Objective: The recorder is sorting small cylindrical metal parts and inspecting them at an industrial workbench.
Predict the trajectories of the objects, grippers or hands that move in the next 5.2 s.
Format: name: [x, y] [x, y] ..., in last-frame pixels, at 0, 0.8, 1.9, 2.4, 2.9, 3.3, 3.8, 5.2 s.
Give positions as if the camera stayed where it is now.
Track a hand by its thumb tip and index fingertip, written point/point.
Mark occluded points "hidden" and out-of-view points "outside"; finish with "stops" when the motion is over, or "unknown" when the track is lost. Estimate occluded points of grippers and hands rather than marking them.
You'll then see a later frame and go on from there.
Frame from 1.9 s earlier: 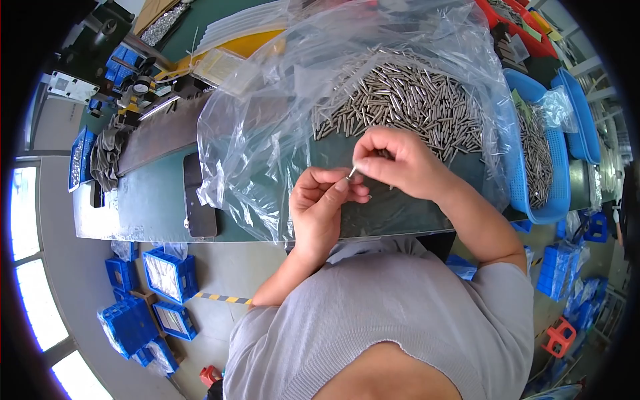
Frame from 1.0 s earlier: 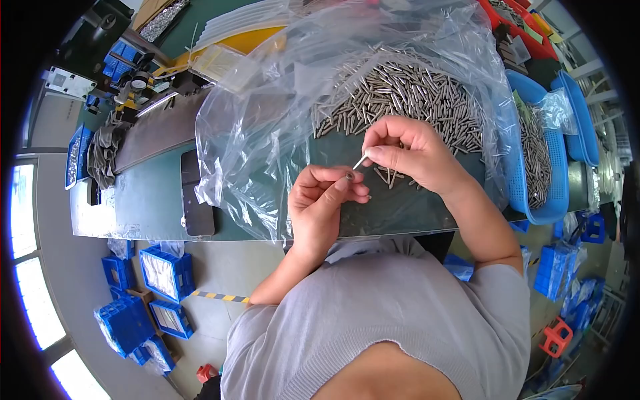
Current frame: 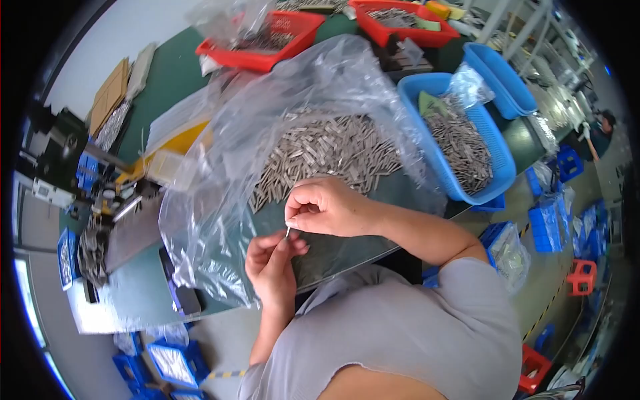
small steel pin: hidden [307, 207] hidden [296, 225] hidden hidden hidden hidden
small steel pin: hidden hidden hidden hidden hidden [296, 205] [290, 228] hidden
right hand: [299, 223]/[300, 216] [330, 200]/[322, 196] [313, 225]/[313, 217] [306, 211]/[308, 208] [308, 201]/[312, 190] [301, 199]/[299, 197] [296, 226]/[297, 223] [297, 208]/[295, 209]

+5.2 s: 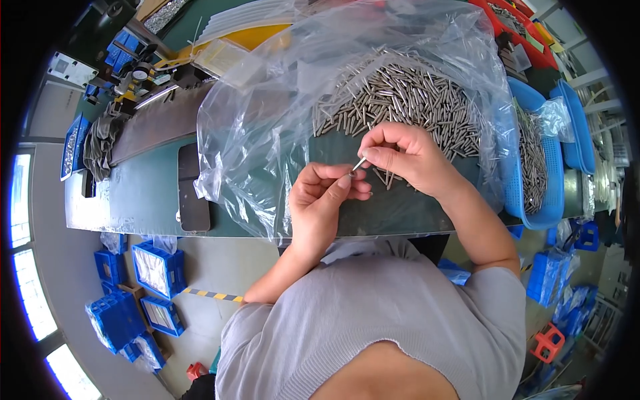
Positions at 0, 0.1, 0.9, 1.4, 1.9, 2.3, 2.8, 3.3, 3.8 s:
small steel pin: hidden hidden [371, 143] [364, 157] [351, 171] [383, 147] hidden hidden hidden
small steel pin: hidden hidden hidden hidden hidden hidden [369, 154] [360, 164] [367, 159]
right hand: [370, 152]/[366, 152] [364, 161]/[360, 160] [385, 132]/[383, 131] [372, 148]/[369, 148] [360, 169]/[358, 166] [393, 134]/[386, 140] [383, 159]/[383, 152] [377, 162]/[371, 153] [377, 150]/[378, 150]

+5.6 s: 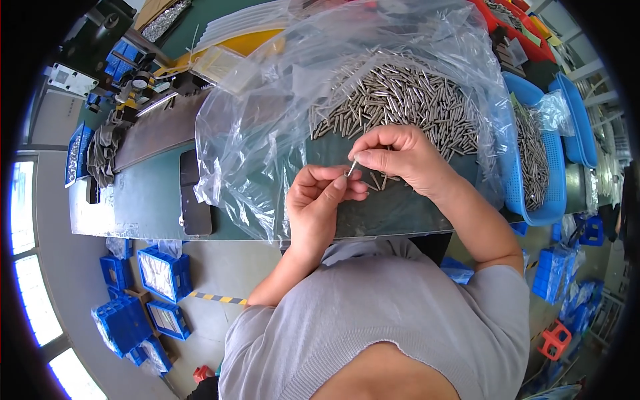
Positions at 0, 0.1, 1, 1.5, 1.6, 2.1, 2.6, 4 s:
small steel pin: [352, 167] [352, 167] [466, 136] hidden hidden hidden hidden hidden
right hand: [362, 158]/[354, 156] [361, 157]/[354, 155] [481, 141]/[485, 137] [485, 147]/[489, 135] [413, 181]/[417, 172] [368, 168]/[371, 162] [369, 157]/[367, 156] [353, 150]/[359, 141]

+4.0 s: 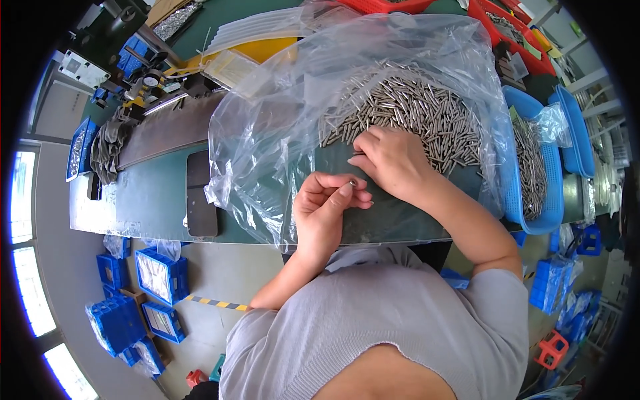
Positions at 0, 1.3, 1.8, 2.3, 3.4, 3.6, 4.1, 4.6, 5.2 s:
small steel pin: [358, 153] [354, 178] hidden hidden hidden hidden hidden hidden hidden
right hand: [359, 159]/[366, 151] [359, 175]/[361, 173] [381, 149]/[386, 146] [374, 156]/[370, 156] [404, 123]/[397, 131] [383, 154]/[391, 154] [371, 165]/[376, 161] [366, 169]/[367, 168] [371, 166]/[370, 164]

